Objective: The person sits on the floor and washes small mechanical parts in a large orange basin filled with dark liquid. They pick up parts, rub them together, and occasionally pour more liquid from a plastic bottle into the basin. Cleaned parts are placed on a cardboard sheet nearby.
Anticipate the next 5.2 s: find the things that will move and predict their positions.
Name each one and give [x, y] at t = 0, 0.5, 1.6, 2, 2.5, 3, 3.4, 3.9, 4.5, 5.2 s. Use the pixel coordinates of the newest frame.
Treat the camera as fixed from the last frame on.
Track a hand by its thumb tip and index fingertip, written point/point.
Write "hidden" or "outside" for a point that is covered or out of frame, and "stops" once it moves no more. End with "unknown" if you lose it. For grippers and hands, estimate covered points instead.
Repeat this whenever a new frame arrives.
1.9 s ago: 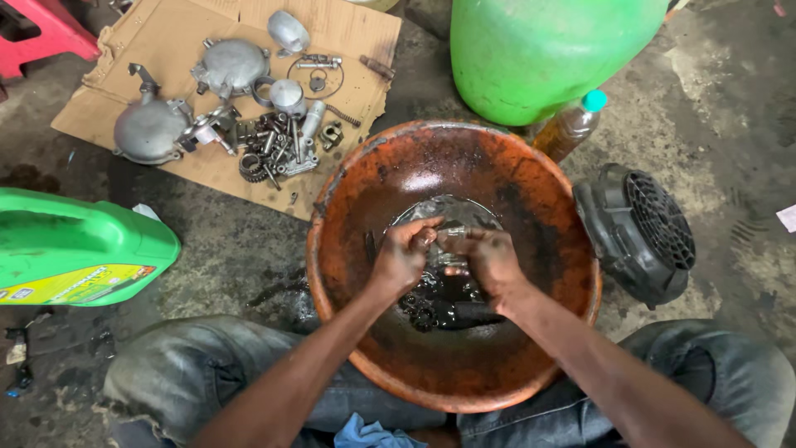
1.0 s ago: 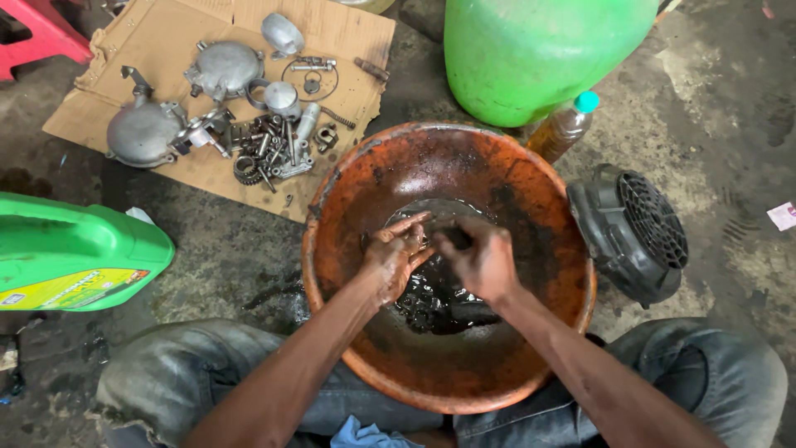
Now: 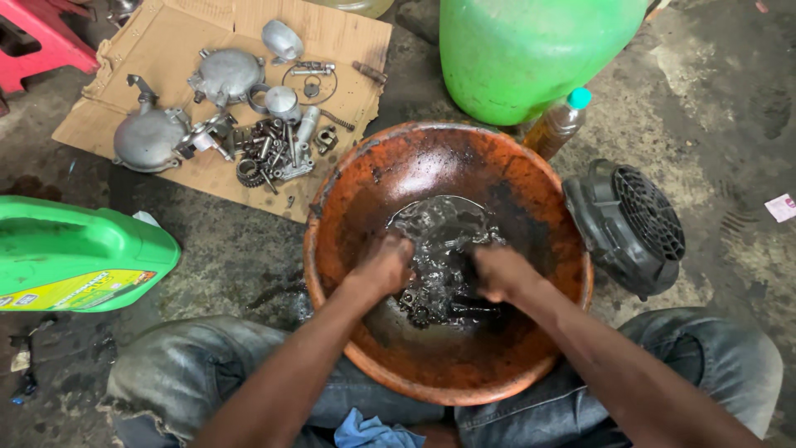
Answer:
bunch of small metal nuts and parts: [405, 253] [410, 242] [419, 242] [420, 243] [416, 243] [416, 248] [417, 242] [413, 243] [413, 242] [408, 231]
left hand: [410, 254]/[403, 254] [418, 247]/[429, 227] [423, 245]/[435, 238] [419, 240]/[432, 234] [435, 258]/[433, 245] [433, 263]/[432, 256] [431, 256]/[433, 247] [413, 260]/[429, 245] [425, 250]/[428, 245] [405, 250]/[419, 232]
right hand: [484, 278]/[482, 261] [482, 242]/[459, 216] [473, 253]/[445, 223] [463, 259]/[442, 223] [482, 259]/[480, 246] [474, 252]/[450, 222] [500, 261]/[504, 245] [475, 247]/[460, 210] [488, 265]/[489, 248] [494, 240]/[492, 220]

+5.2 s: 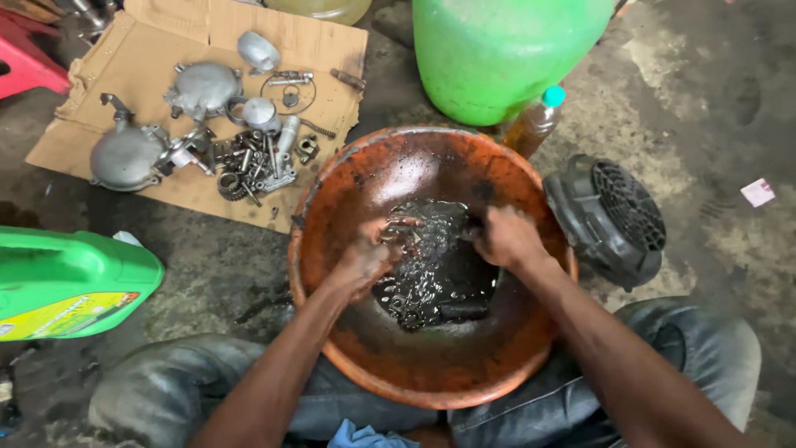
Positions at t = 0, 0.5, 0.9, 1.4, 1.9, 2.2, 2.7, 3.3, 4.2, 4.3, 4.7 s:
bunch of small metal nuts and parts: [394, 236] [405, 256] [410, 252] [408, 258] [410, 238] [402, 245] [407, 247] [419, 237] [394, 236] [388, 233] [382, 230]
left hand: [392, 256]/[406, 237] [407, 242]/[417, 235] [409, 242]/[421, 241] [411, 252]/[419, 238] [404, 235]/[418, 229] [407, 239]/[417, 227] [426, 257]/[429, 239] [434, 253]/[430, 222] [403, 245]/[399, 233] [408, 236]/[403, 228] [402, 231]/[401, 228]
right hand: [480, 241]/[477, 222] [439, 237]/[435, 224] [441, 233]/[429, 219] [452, 237]/[432, 222] [473, 266]/[466, 248] [438, 265]/[420, 231] [438, 262]/[424, 242] [447, 253]/[433, 238] [489, 235]/[487, 207] [482, 235]/[476, 214] [485, 235]/[487, 227]

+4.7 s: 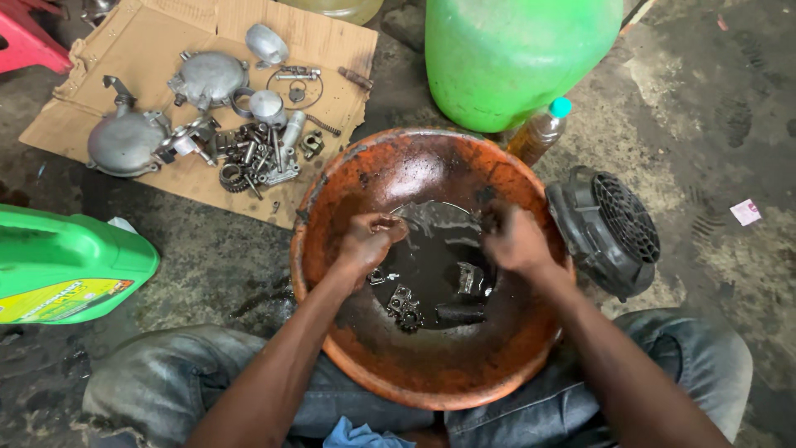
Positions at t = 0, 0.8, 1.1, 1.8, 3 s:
bunch of small metal nuts and parts: [384, 228] [386, 232] [409, 259] [403, 233] [402, 259]
left hand: [405, 229]/[403, 227] [408, 232]/[407, 232] [412, 228]/[422, 243] [408, 229]/[411, 229] [403, 242]/[414, 235]
right hand: [485, 237]/[487, 230] [485, 251]/[496, 242] [433, 245]/[428, 241] [444, 237]/[440, 232] [464, 237]/[438, 225]

